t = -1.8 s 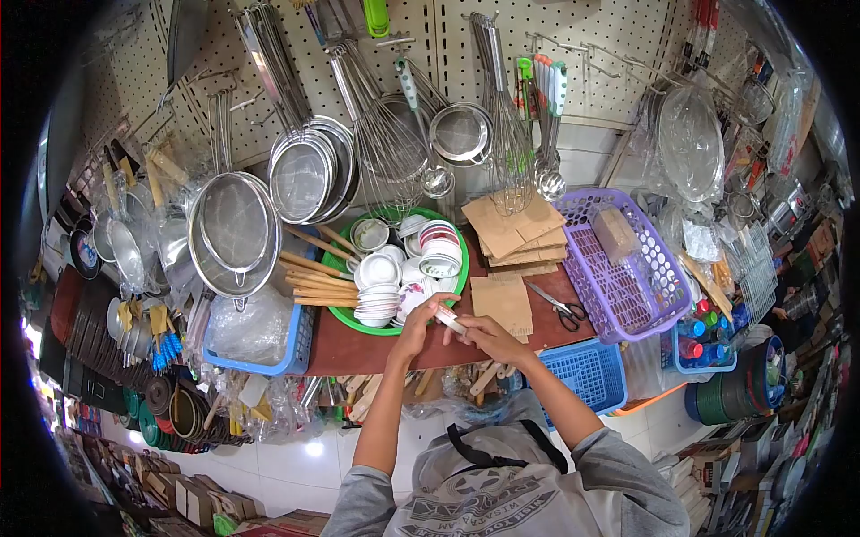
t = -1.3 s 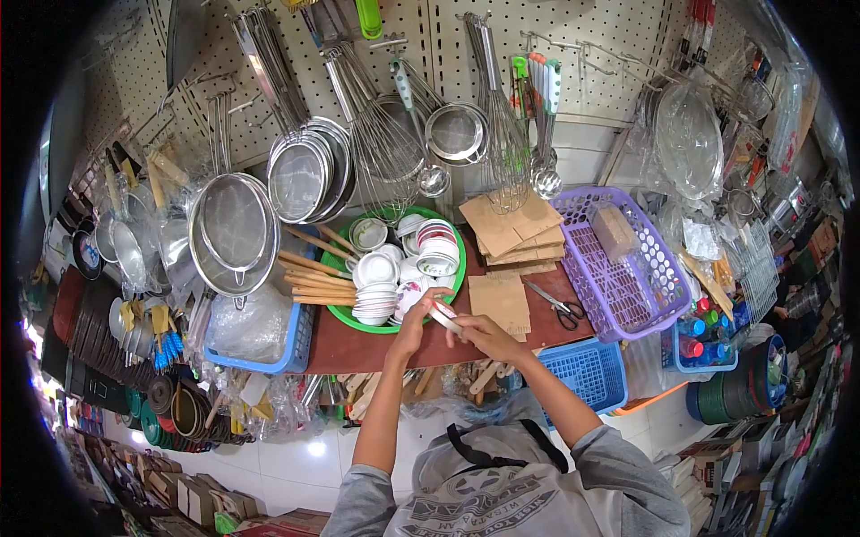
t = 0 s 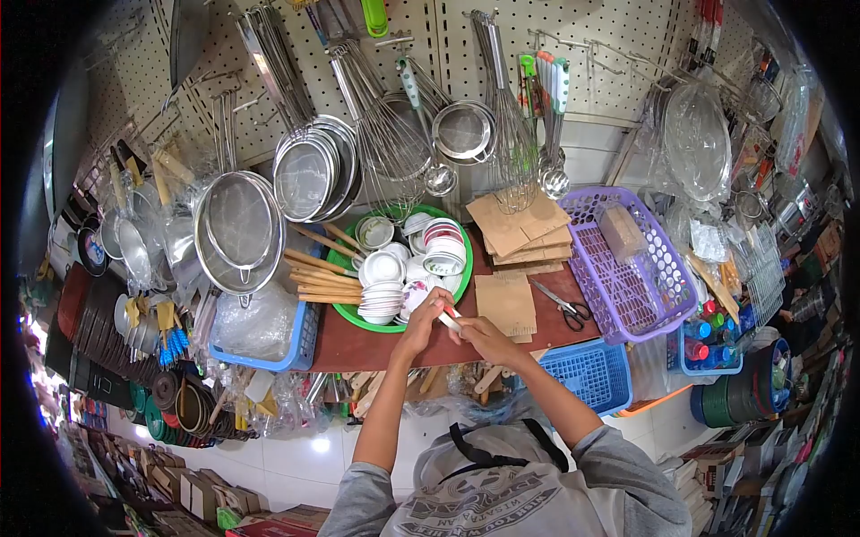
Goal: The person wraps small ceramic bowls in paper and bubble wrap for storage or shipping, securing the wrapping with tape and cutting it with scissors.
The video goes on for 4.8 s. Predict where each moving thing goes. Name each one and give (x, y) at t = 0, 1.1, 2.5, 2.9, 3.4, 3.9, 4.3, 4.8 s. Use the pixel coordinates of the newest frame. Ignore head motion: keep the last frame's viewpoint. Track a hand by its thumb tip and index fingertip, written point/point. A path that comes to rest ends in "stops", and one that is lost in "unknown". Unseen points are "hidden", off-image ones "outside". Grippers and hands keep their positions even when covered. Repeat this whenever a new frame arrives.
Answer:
right hand: (461, 331)/(463, 342) (459, 335)/(455, 343) (463, 331)/(464, 345) (463, 331)/(464, 347) (467, 333)/(465, 346) (471, 338)/(466, 327) (472, 335)/(469, 329) (474, 329)/(473, 324)

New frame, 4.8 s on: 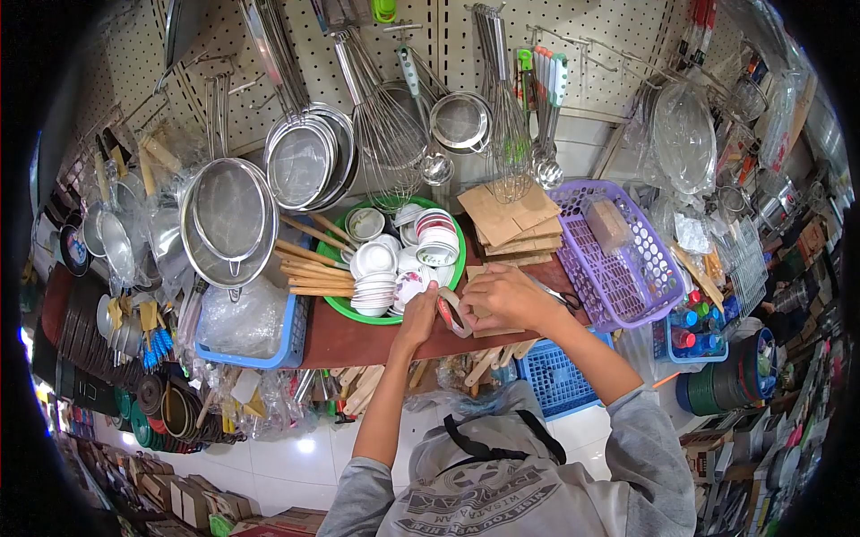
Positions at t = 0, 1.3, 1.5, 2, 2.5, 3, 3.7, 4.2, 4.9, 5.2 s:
roll of clear tape: (454, 313) (515, 350) (514, 355) (510, 360) stops
left hand: (430, 283)/(437, 308) (523, 338)/(528, 336) (521, 338)/(524, 337) (515, 334)/(499, 328) (512, 333)/(505, 329) (513, 333)/(509, 330) (512, 333)/(509, 331) (512, 332)/(510, 332) (508, 341)/(506, 334) (508, 341)/(504, 330)
right hand: (476, 316)/(475, 311) (517, 326)/(514, 321) (514, 326)/(512, 322) (512, 323)/(512, 317) (511, 321)/(511, 316) (510, 324)/(511, 316) (511, 325)/(512, 318) (518, 320)/(516, 313) (523, 332)/(509, 326) (522, 331)/(509, 324)

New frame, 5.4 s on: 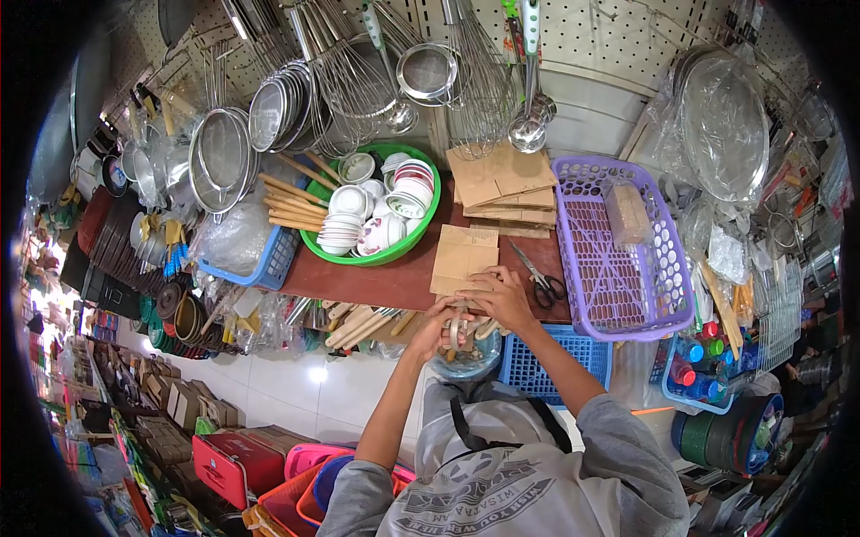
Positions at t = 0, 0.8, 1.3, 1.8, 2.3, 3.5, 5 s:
roll of clear tape: (454, 334) (458, 336) (462, 329) (464, 329) (463, 331) (453, 336) (438, 343)
black-handled scissors: (539, 278) (539, 278) (539, 278) (534, 276) (518, 283) (522, 316) (501, 318)
left hand: (457, 311)/(462, 298) (458, 311)/(462, 299) (459, 306)/(462, 294) (465, 307)/(464, 293) (464, 309)/(466, 294) (454, 312)/(455, 297) (445, 322)/(440, 304)
right hand: (473, 302)/(461, 294) (475, 299)/(461, 292) (488, 295)/(465, 287) (525, 298)/(526, 270) (518, 309)/(531, 284) (510, 333)/(526, 324) (495, 330)/(505, 328)

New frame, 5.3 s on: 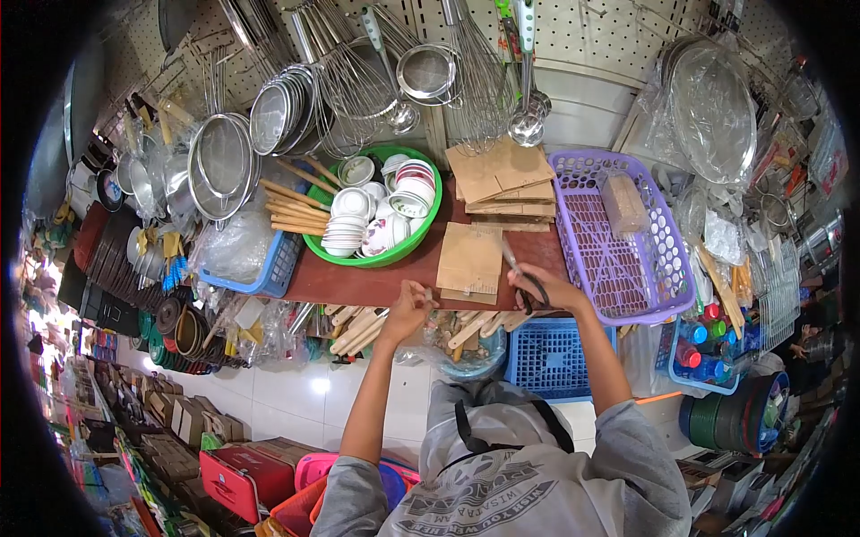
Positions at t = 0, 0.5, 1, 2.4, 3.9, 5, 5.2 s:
roll of clear tape: (421, 306) (418, 275) stops
black-handled scissors: (520, 278) (526, 269) (523, 264) (517, 232) stops
left hand: (430, 303)/(421, 288) (431, 281)/(426, 267) (445, 279)/(442, 232) (444, 259)/(431, 231) (443, 258)/(433, 231) (453, 265)/(445, 239) (457, 268)/(450, 242)
right hand: (509, 280)/(513, 291) (517, 283)/(538, 278) (512, 290)/(533, 280) (500, 257)/(496, 235) (477, 265)/(493, 239) (478, 267)/(500, 246) (484, 257)/(501, 246)

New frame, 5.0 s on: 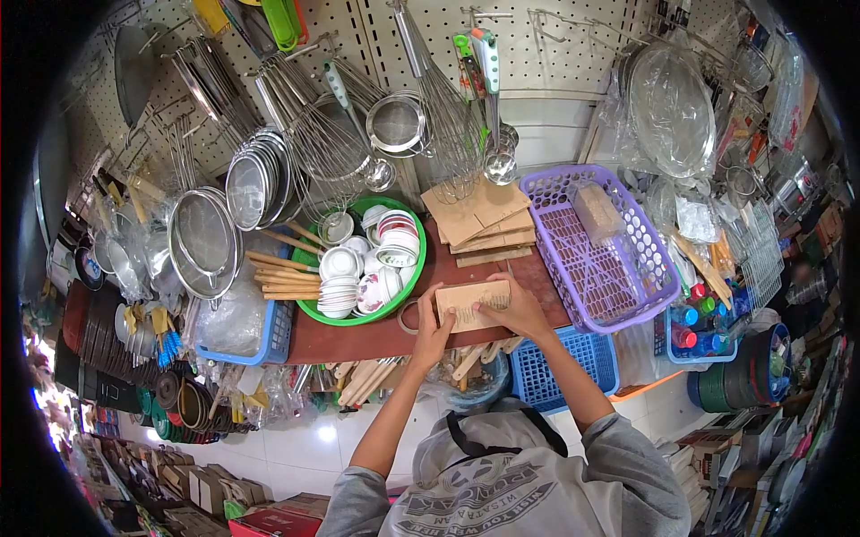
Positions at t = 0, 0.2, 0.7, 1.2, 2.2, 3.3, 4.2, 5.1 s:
small brown cardboard box: (473, 306) (475, 305) (475, 292) (470, 293) (475, 286) (463, 279) stops
stack of small floral bowls: (380, 289) (380, 289) (380, 289) (380, 289) (380, 289) (385, 280) (376, 265) (375, 289)
left hand: (452, 309)/(440, 286) (456, 312)/(445, 288) (466, 324)/(449, 273) (448, 323)/(470, 293) (465, 309)/(454, 278) (377, 291)/(371, 269) (366, 294)/(355, 264) (346, 281)/(361, 270)
right hand: (477, 308)/(492, 283) (481, 298)/(493, 282) (493, 294)/(495, 276) (487, 319)/(489, 273) (487, 307)/(489, 272) (384, 295)/(377, 263) (376, 260)/(369, 247) (396, 292)/(384, 264)

